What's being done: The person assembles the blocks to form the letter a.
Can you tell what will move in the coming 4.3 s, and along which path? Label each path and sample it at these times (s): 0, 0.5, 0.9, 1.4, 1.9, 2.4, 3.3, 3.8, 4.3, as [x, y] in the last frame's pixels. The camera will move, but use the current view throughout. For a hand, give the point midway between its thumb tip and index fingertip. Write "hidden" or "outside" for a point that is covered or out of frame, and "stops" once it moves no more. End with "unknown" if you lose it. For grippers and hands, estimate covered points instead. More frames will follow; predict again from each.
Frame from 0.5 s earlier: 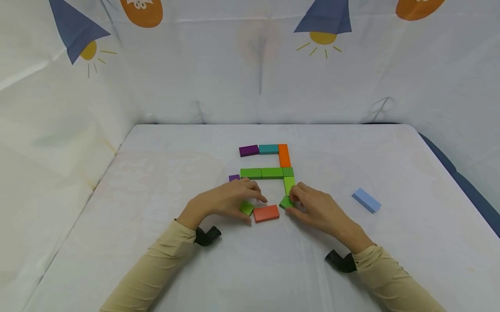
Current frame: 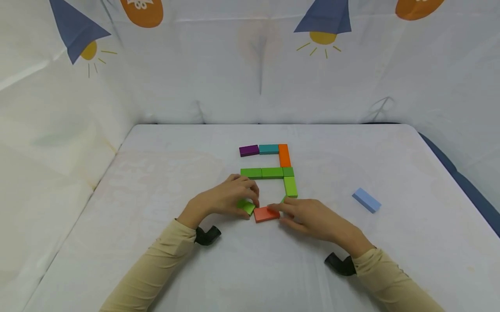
light blue block: [366, 200] [366, 200] [366, 200] [366, 200] [365, 199] [364, 199] [355, 201] [338, 205] [328, 210]
left hand: [253, 216] [256, 216] [258, 211] [234, 177] [234, 183] [234, 183] [238, 172] [249, 177] [248, 179]
right hand: [276, 220] [278, 225] [282, 220] [339, 197] [365, 200] [364, 201] [356, 201] [340, 205] [327, 211]

